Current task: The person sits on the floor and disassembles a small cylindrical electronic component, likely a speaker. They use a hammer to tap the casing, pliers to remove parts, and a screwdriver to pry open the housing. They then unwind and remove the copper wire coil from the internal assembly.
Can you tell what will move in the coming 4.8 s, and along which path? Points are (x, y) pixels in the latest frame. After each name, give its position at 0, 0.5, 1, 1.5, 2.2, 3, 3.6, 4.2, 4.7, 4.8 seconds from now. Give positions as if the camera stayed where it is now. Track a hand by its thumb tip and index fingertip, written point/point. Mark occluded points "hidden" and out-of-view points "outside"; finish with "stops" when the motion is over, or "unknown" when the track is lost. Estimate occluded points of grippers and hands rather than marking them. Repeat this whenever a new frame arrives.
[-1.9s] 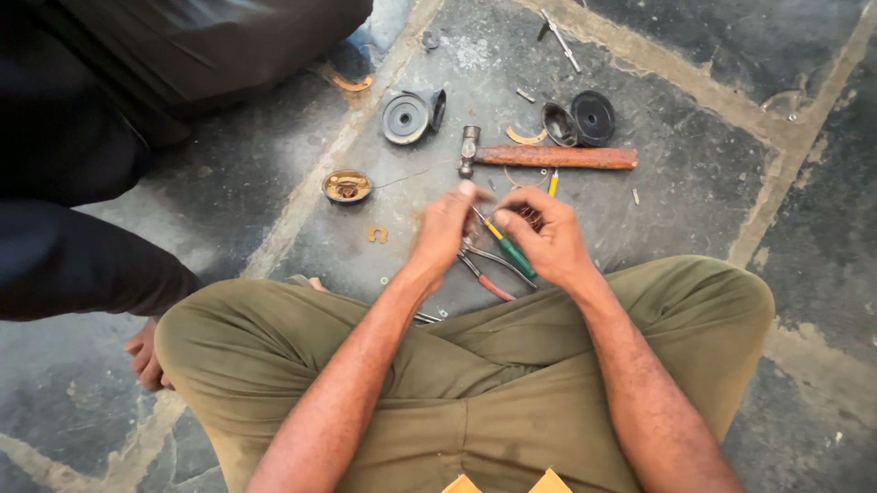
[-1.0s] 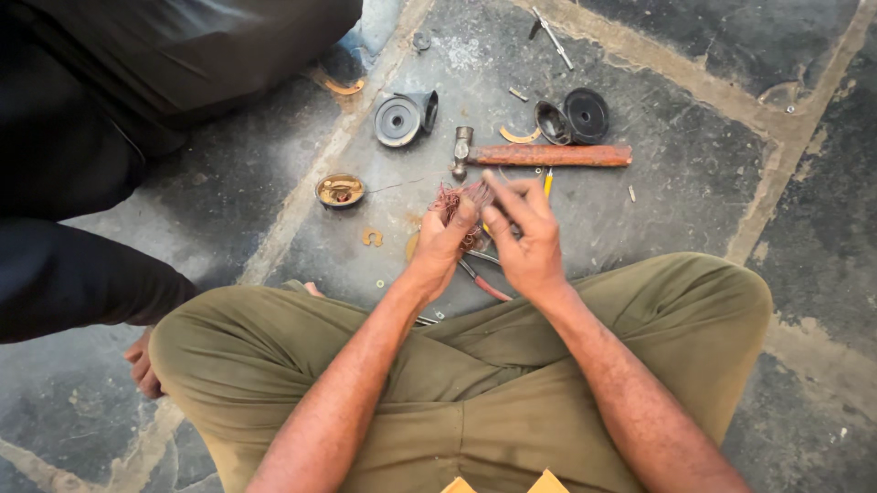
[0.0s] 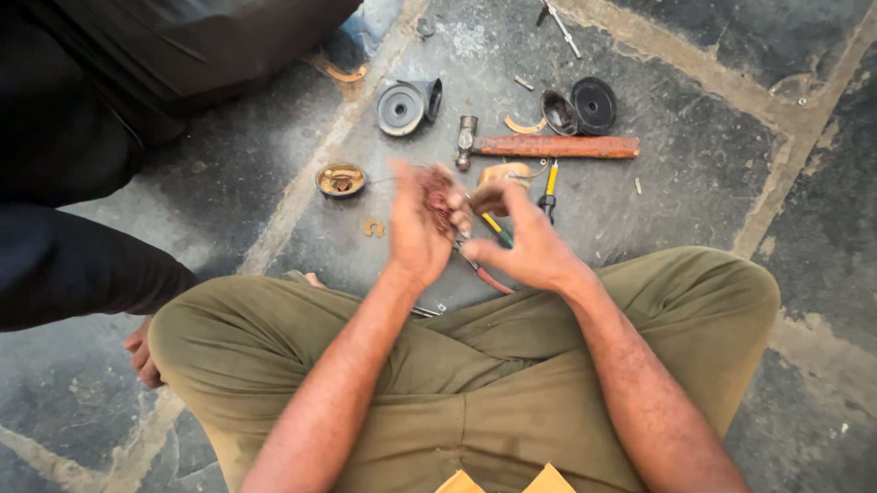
tangled copper wire bundle: (438, 203) (448, 222) (481, 229) (450, 197) (456, 195) (471, 214) (474, 224) (475, 239) (462, 238) (463, 238)
left hand: (400, 170)/(445, 180) (448, 180)/(447, 185) (464, 193)/(490, 191) (491, 206)/(471, 202) (479, 193)/(476, 184) (514, 243)/(491, 215) (475, 237)/(478, 215) (485, 248)/(473, 230) (473, 253)/(466, 222) (480, 254)/(466, 204)
right hand: (470, 250)/(477, 200) (479, 231)/(483, 224) (488, 209)/(506, 205) (512, 216)/(508, 193) (490, 225)/(485, 196) (512, 190)/(490, 188) (471, 236)/(463, 207) (483, 230)/(475, 209) (479, 270)/(465, 216) (481, 269)/(477, 226)

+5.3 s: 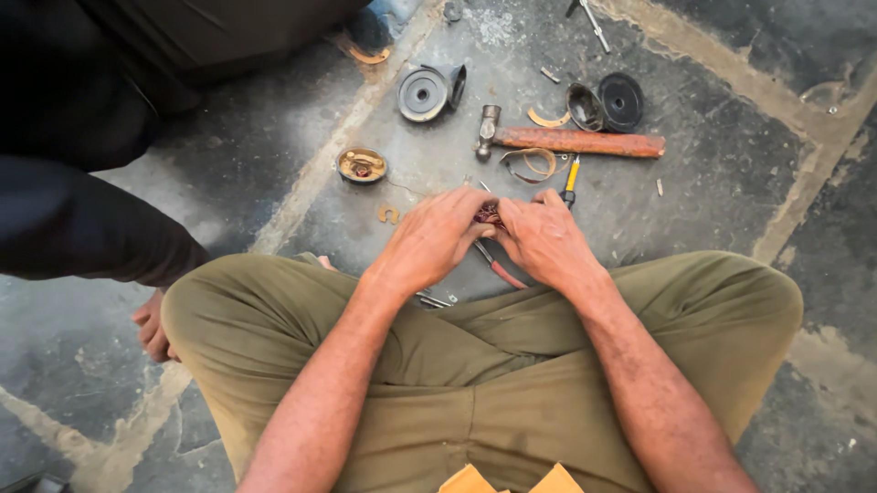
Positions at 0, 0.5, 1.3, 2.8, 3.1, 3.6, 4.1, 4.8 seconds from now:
tangled copper wire bundle: (489, 212) (491, 210) (491, 190) (540, 167) (544, 177) stops
round metal housing with brass-colored interior: (362, 166) (362, 166) (362, 166) (426, 172) (457, 192) (467, 198) (421, 172) (439, 177)
left hand: (490, 230)/(488, 202) (477, 205)/(482, 193) (481, 209)/(479, 187) (416, 186)/(420, 162) (448, 170)/(466, 178) (450, 165)/(477, 186) (393, 141)/(422, 154) (428, 144)/(444, 145)
right hand: (489, 231)/(505, 221) (478, 231)/(488, 189) (489, 215)/(495, 204) (528, 185)/(537, 178) (578, 214)/(578, 164) (485, 219)/(487, 203) (516, 204)/(520, 195) (503, 186)/(507, 174)

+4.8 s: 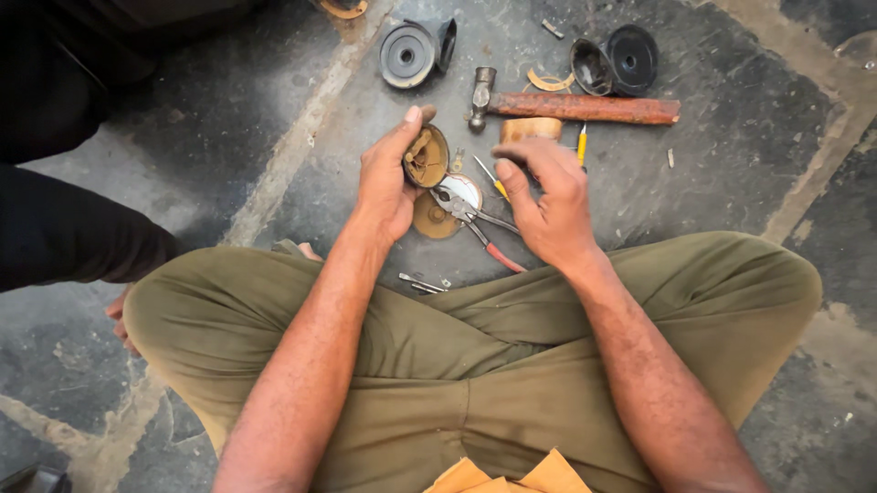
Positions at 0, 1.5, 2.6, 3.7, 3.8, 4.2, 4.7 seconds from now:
tangled copper wire bundle: (543, 174) (543, 174) (543, 174) (543, 174) (543, 174) (543, 174) (529, 156)
left hand: (413, 115)/(433, 113) (433, 136)/(429, 114) (438, 138)/(434, 122) (442, 146)/(444, 121) (440, 144)/(438, 118) (442, 149)/(442, 114) (439, 157)/(440, 114)
right hand: (498, 166)/(502, 151) (494, 179)/(485, 158) (469, 237)/(486, 239) (473, 211)/(459, 223) (450, 254)/(447, 266) (499, 189)/(489, 158) (488, 237)/(467, 196)

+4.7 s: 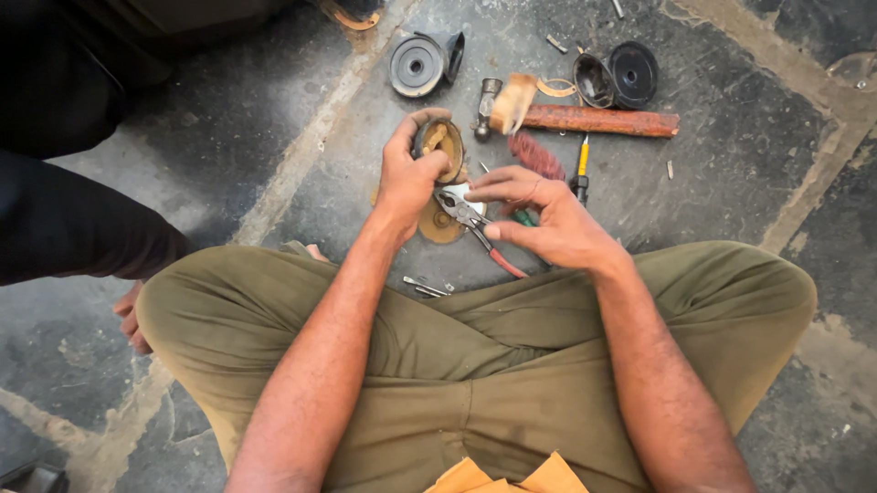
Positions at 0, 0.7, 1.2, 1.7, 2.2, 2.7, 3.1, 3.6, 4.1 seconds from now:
round metal housing with brass-colored interior: (438, 149) (436, 143) (466, 164) (467, 165) (476, 177) (455, 157) (441, 153) (423, 151) (423, 152)
left hand: (444, 161)/(445, 118) (445, 159)/(445, 107) (467, 185)/(483, 135) (469, 180)/(477, 137) (451, 137)/(486, 149) (427, 116)/(468, 135) (448, 136)/(452, 120) (443, 156)/(427, 134) (479, 159)/(496, 137)
right hand: (491, 238)/(472, 198) (581, 141)/(560, 153) (500, 190)/(498, 180) (519, 159)/(521, 157) (493, 179)/(502, 173) (559, 131)/(571, 137) (542, 136)/(554, 138) (564, 141)/(549, 159) (533, 162)/(505, 181)

